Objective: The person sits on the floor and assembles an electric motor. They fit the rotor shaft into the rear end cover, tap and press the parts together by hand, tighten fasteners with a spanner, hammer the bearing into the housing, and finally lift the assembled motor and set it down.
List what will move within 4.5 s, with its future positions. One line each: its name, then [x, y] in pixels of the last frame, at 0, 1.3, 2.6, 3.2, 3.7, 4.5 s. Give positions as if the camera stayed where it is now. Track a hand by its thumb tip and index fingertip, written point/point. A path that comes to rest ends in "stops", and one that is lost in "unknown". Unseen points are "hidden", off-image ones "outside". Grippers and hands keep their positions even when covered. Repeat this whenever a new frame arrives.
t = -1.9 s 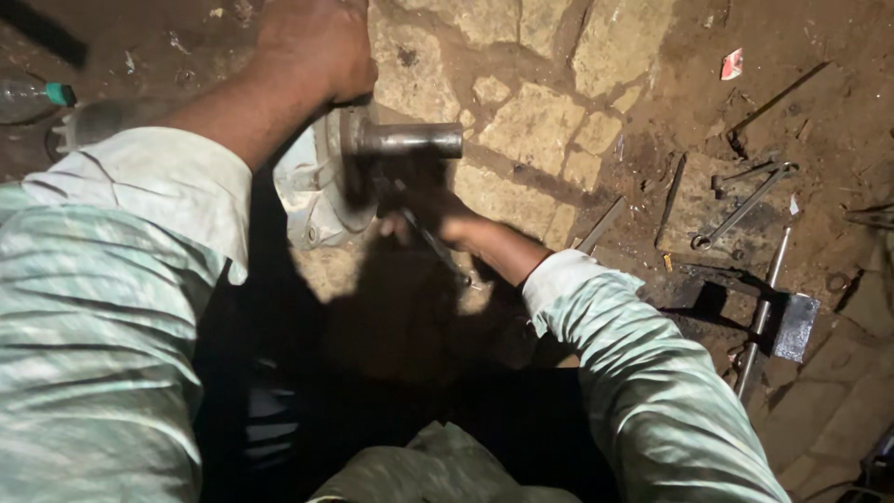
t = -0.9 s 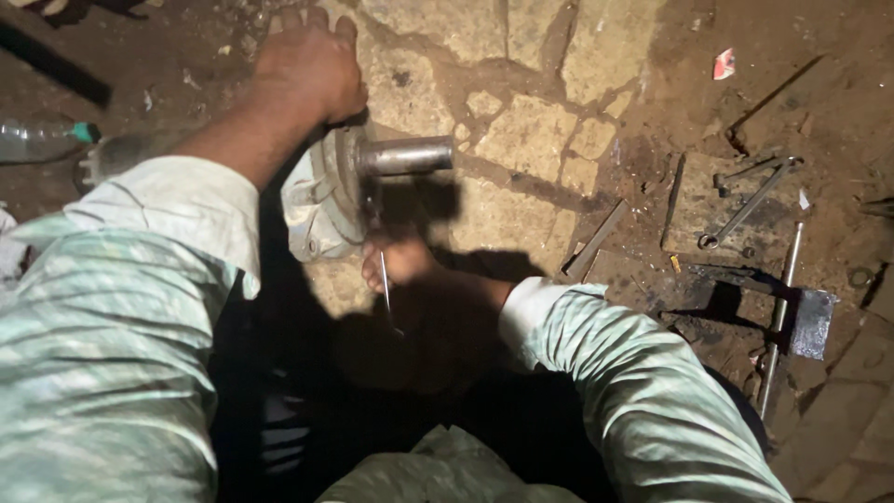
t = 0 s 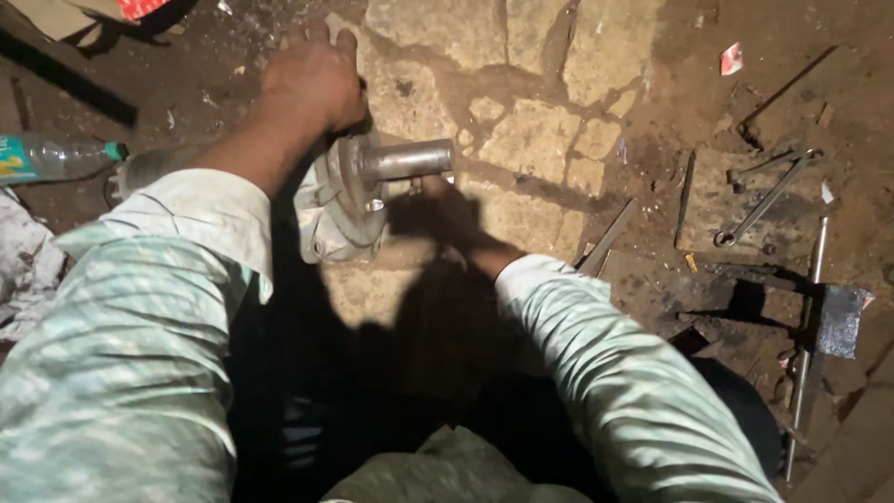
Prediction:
motor rotor with shaft and grey end cover: [319, 170] [312, 161] [316, 167] [319, 178] [301, 166] [307, 174]
silver offset ring spanner: [426, 203] [509, 163] [510, 161] outside [367, 26] [308, 81]
left hand: [358, 93]/[340, 38] [346, 76]/[321, 3] [358, 75]/[340, 24] [413, 52]/[386, 80] [301, 58]/[267, 57] [311, 73]/[300, 72]
right hand: [416, 187]/[397, 198] [372, 194]/[379, 205] [506, 169]/[507, 163] [429, 2]/outside [352, 30]/[355, 35] [331, 102]/[327, 76]

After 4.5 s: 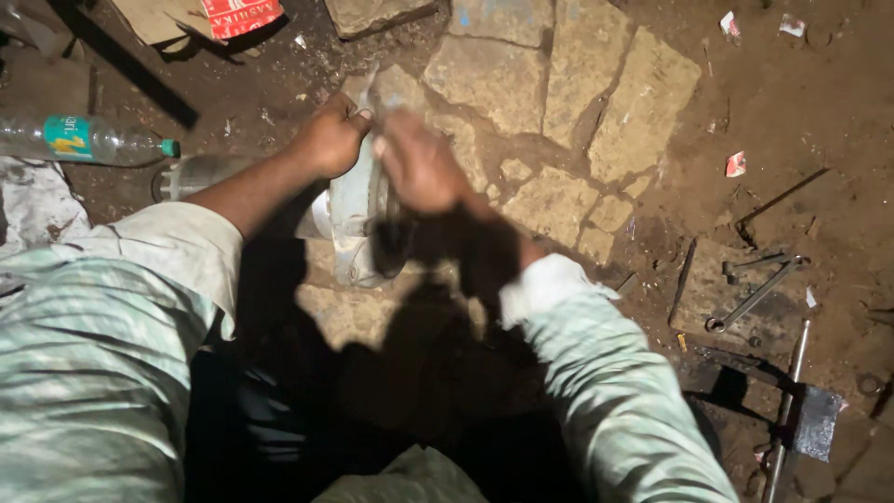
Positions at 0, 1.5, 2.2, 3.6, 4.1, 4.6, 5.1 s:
silver offset ring spanner: [380, 129] [411, 88] [432, 92] [429, 96] [417, 109] [419, 240] [417, 102]
left hand: [367, 116]/[355, 112] [371, 117]/[344, 94] [361, 114]/[338, 97] [370, 117]/[336, 99] [376, 120]/[343, 101] [374, 122]/[343, 105] [369, 121]/[335, 98]
right hand: [386, 147]/[387, 123] [390, 86]/[393, 89] [413, 78]/[413, 87] [407, 82]/[409, 70] [402, 78]/[402, 95] [413, 268]/[402, 255] [394, 74]/[398, 79]

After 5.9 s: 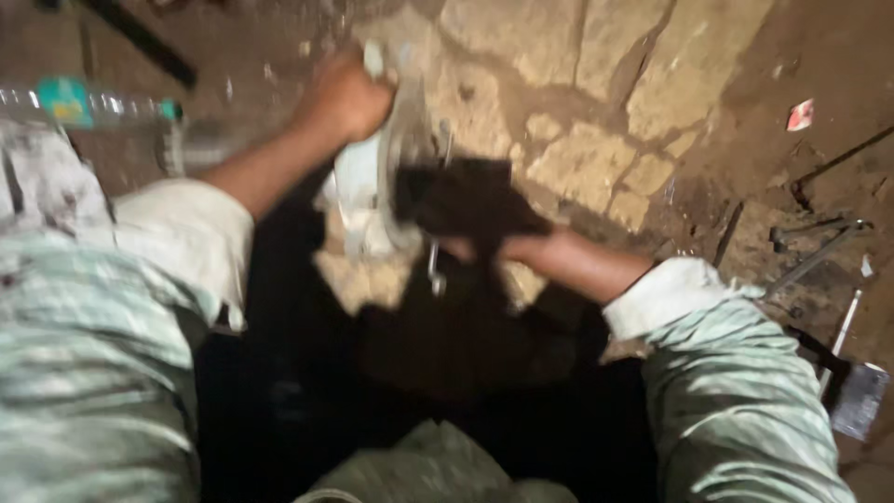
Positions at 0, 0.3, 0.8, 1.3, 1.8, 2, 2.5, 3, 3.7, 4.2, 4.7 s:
motor rotor with shaft and grey end cover: [352, 168] [348, 161] [351, 161] [354, 164] [345, 157] [347, 158] [358, 164] [352, 155] [368, 162] [371, 164] [328, 150]
silver offset ring spanner: [439, 217] [447, 63] [433, 57] [443, 219] [435, 48] [435, 56] [439, 209] [429, 213] [521, 165] [533, 148] [498, 226]
left hand: [391, 80]/[359, 66] [386, 77]/[356, 55] [388, 76]/[354, 52] [390, 74]/[359, 57] [384, 73]/[349, 48] [387, 74]/[351, 48] [397, 75]/[362, 53] [396, 69]/[360, 16] [423, 114]/[411, 113] [423, 108]/[405, 112] outside
right hand: [418, 230]/[423, 210] [436, 28]/[434, 37] [423, 22]/[424, 31] [446, 247]/[419, 214] outside/[430, 8] [427, 5]/[428, 26] [427, 261]/[434, 248] [404, 233]/[405, 233] [508, 183]/[505, 190] [518, 154]/[519, 171] [476, 241]/[467, 232]

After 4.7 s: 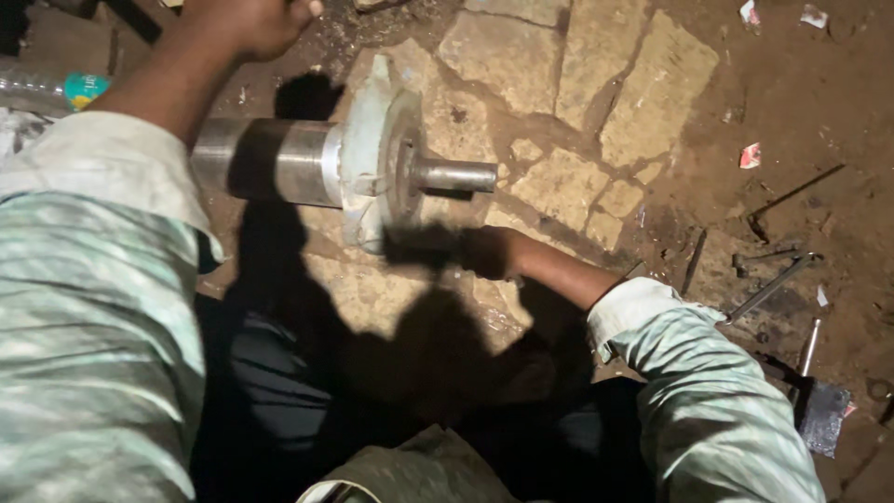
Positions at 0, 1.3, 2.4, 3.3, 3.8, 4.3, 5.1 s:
motor rotor with shaft and grey end cover: [328, 165] [382, 195] [434, 187] [461, 200] [447, 195] [444, 199] [425, 222]
silver offset ring spanner: [482, 251] hidden [556, 182] stops
left hand: [327, 6]/outside [440, 203]/[395, 185] [440, 144]/[443, 134] [403, 209]/[449, 131] [399, 152]/[403, 107] [307, 85]/[301, 72] [258, 142]/[256, 111]
right hand: [461, 263]/[453, 255] [485, 228]/[487, 222] [526, 273]/[533, 244] [531, 280]/[534, 237] [533, 272]/[534, 244] [531, 284]/[537, 270] [530, 292]/[550, 287]

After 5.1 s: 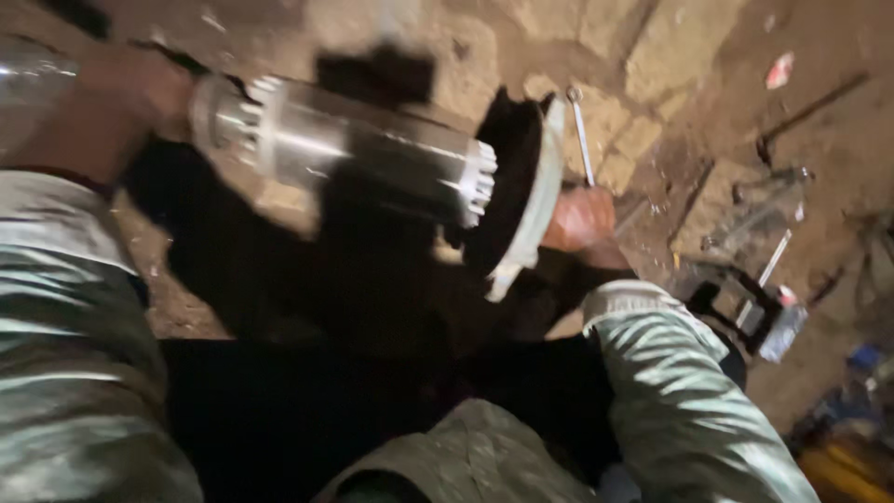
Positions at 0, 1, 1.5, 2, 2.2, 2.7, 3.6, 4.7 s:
motor rotor with shaft and grey end cover: [426, 170] [440, 163] [438, 177] [433, 158] [449, 156] [457, 160] [444, 160] [428, 128]
left hand: [202, 81]/[186, 32] [221, 142]/[223, 56] [227, 160]/[205, 88] [358, 140]/[372, 43] [440, 189]/[491, 112] [432, 206]/[496, 130] [438, 196]/[471, 120] [424, 195]/[458, 93]
right hand: [535, 227]/[555, 221] [539, 218]/[551, 206] [545, 220]/[560, 211] [539, 213]/[541, 194] [536, 211]/[538, 185] [561, 226]/[556, 204] [541, 224]/[569, 195] [523, 220]/[520, 184]

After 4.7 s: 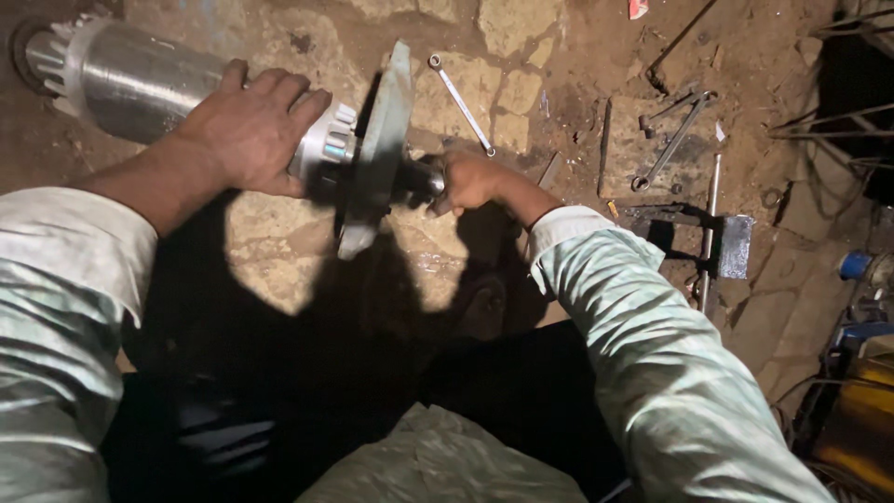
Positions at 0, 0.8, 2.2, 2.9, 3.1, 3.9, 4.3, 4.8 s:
motor rotor with shaft and grey end cover: [300, 134] [297, 139] [288, 143] [288, 143] [288, 143] [317, 149] [319, 147] [310, 148]
silver offset ring spanner: [462, 105] [454, 104] [508, 95] [470, 87] [444, 131] [396, 259] [396, 251] [437, 265]
left hand: [313, 198]/[316, 92] [297, 148]/[294, 86] [429, 141]/[435, 143] [392, 91]/[414, 86] [400, 106]/[410, 121] [382, 105]/[359, 107] [418, 105]/[388, 118] [408, 123]/[402, 130]
right hand: [438, 207]/[428, 175] [461, 132]/[466, 123] [529, 83]/[509, 82] [570, 61]/[561, 67] [487, 151]/[495, 134] [394, 227]/[386, 228] [391, 224]/[400, 216] [435, 246]/[432, 231]

